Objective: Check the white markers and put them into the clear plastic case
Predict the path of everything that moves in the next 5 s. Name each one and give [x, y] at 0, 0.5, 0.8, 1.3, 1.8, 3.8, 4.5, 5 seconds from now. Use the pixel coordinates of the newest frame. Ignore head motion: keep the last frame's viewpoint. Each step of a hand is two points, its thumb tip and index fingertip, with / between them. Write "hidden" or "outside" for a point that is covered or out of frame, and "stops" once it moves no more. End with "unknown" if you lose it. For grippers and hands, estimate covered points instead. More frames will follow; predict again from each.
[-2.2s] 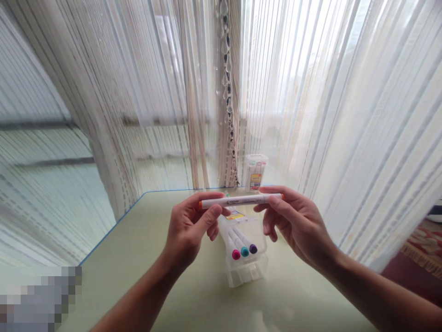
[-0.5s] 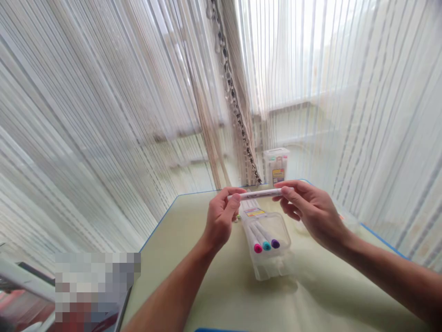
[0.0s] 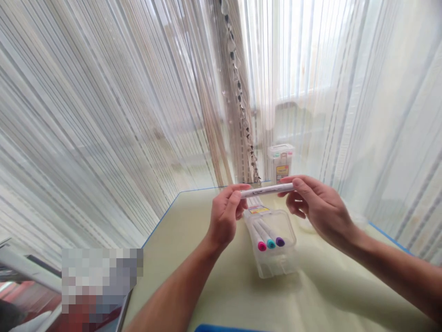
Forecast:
left hand: [241, 191]/[250, 188] [251, 194]/[252, 193] [253, 195]/[253, 196] [254, 197]/[255, 195] [248, 195]/[253, 195] [256, 196]/[252, 195] [243, 192]/[248, 190] [253, 199]/[251, 194]
right hand: [292, 178]/[282, 183] [280, 190]/[281, 189] [282, 189]/[282, 190] unknown

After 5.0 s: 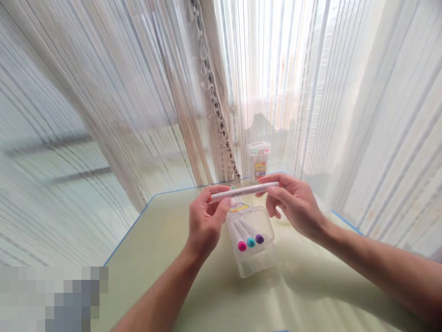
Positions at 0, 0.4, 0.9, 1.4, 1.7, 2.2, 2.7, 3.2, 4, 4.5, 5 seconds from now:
left hand: [232, 198]/[230, 193] [230, 197]/[227, 193] [231, 193]/[226, 200] [226, 195]/[227, 194] [226, 196]/[229, 193] [228, 192]/[230, 194] [234, 195]/[229, 195] [229, 193]/[229, 195] [224, 194]/[230, 195] [225, 192]/[231, 194] [228, 192]/[230, 195]
right hand: [266, 187]/[261, 184] [260, 190]/[259, 187] [259, 191]/[262, 195] [262, 187]/[259, 187] [261, 190]/[257, 188] [262, 186]/[259, 191] [258, 190]/[256, 190] [262, 187]/[258, 190] stops

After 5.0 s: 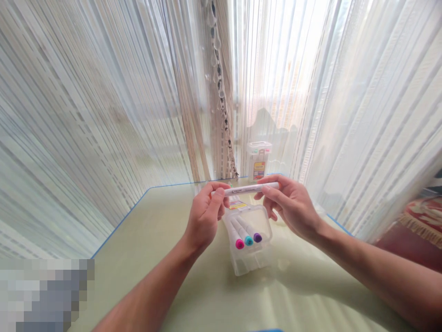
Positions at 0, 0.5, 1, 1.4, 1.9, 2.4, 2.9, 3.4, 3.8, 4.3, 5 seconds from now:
white marker with orange ends: [246, 189] [246, 188] [244, 188] [242, 185] [241, 182] [243, 181] [242, 184] [244, 182] [244, 187] stops
left hand: [227, 188]/[229, 192] [227, 189]/[229, 190] [227, 188]/[227, 189] [223, 185]/[222, 186] [216, 182]/[224, 181] [220, 183]/[221, 182] [229, 189]/[223, 189] [220, 180]/[225, 183] [230, 190]/[228, 189] [212, 181]/[222, 181] [229, 187]/[226, 187]
right hand: [262, 187]/[259, 186] [262, 185]/[259, 186] [263, 182]/[261, 185] [265, 181]/[259, 182] [269, 175]/[263, 178] [272, 172]/[263, 179] [264, 180]/[262, 183] [273, 170]/[261, 178] [261, 183]/[263, 184] [271, 174]/[259, 179] [261, 181]/[258, 182]

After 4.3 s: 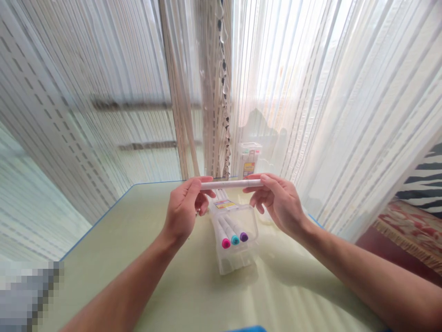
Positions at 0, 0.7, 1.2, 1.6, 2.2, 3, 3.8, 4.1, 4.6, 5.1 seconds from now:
left hand: [202, 180]/[212, 181] [218, 187]/[215, 186] [213, 184]/[212, 184] [219, 189]/[214, 186] [216, 187]/[214, 187] [205, 181]/[209, 181] [205, 180]/[213, 182] [205, 179]/[212, 181] [220, 188]/[215, 189] [217, 185]/[214, 183]
right hand: [260, 175]/[248, 180] [250, 182]/[247, 183] [253, 180]/[248, 180] [251, 182]/[249, 180] [252, 181]/[249, 181] [260, 176]/[250, 178] [259, 173]/[247, 175] [261, 172]/[250, 177] [250, 186]/[252, 186] [252, 184]/[249, 180]

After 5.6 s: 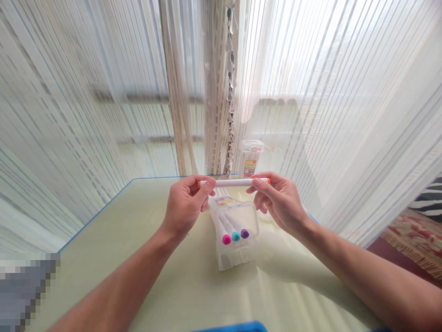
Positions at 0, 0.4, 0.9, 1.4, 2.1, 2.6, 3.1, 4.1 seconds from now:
left hand: [218, 182]/[215, 185] [216, 181]/[215, 185] [205, 178]/[213, 179] [219, 183]/[217, 183] [206, 175]/[214, 179] [223, 186]/[218, 185] [214, 180]/[212, 181] [202, 176]/[210, 178]
right hand: [253, 180]/[251, 182] [255, 179]/[250, 181] [263, 175]/[251, 175] [253, 181]/[253, 180] [261, 174]/[250, 176] [251, 183]/[253, 181] [256, 177]/[252, 177] [261, 176]/[254, 174]

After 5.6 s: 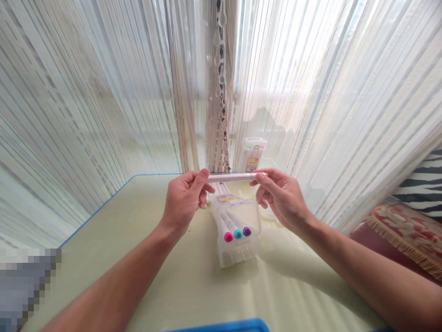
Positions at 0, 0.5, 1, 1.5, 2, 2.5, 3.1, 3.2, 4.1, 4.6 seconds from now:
left hand: [212, 171]/[211, 185] [218, 180]/[215, 175] [232, 194]/[228, 176] [217, 177]/[216, 178] [219, 182]/[216, 180] [226, 188]/[219, 178] [219, 180]/[216, 176] [218, 181]/[215, 178] [217, 180]/[214, 176] [205, 170]/[205, 183]
right hand: [256, 174]/[253, 176] [260, 170]/[257, 180] [257, 172]/[253, 180] [258, 173]/[258, 177] [255, 190]/[256, 178] [257, 177]/[253, 177] [257, 176]/[257, 176] [257, 176]/[258, 176] [264, 168]/[260, 173] [257, 182]/[257, 174]

